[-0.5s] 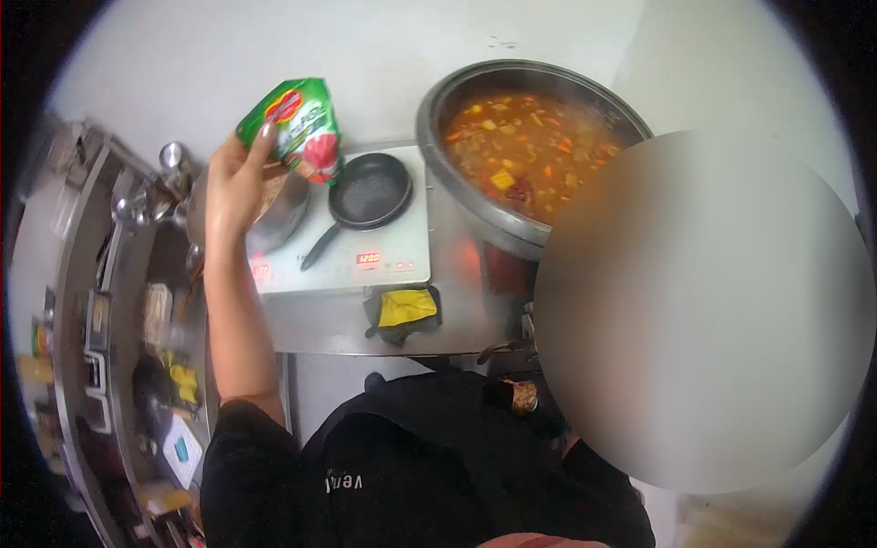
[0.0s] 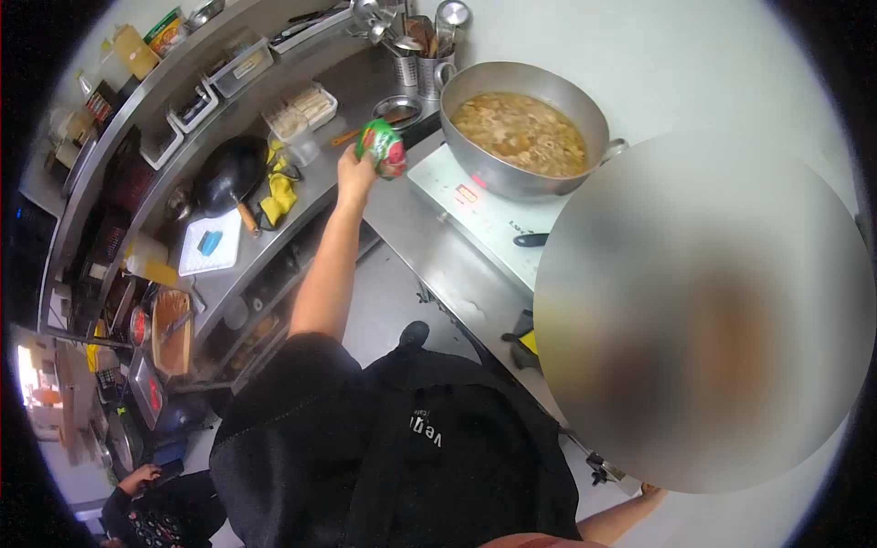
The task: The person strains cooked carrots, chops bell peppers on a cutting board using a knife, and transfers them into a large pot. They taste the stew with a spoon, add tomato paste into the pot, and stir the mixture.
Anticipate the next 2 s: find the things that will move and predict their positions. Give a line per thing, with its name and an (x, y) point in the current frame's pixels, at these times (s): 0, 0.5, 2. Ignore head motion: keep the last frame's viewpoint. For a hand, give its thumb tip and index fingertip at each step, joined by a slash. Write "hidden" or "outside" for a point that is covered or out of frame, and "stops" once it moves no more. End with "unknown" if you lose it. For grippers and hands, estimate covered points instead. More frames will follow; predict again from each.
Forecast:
green tomato paste pouch: (382, 147) (324, 119) (368, 136)
left hand: (370, 148)/(371, 144) (315, 114)/(323, 113) (400, 218)/(388, 197)
right hand: (653, 466)/(650, 473) (703, 513)/(714, 512) (758, 392)/(755, 393)

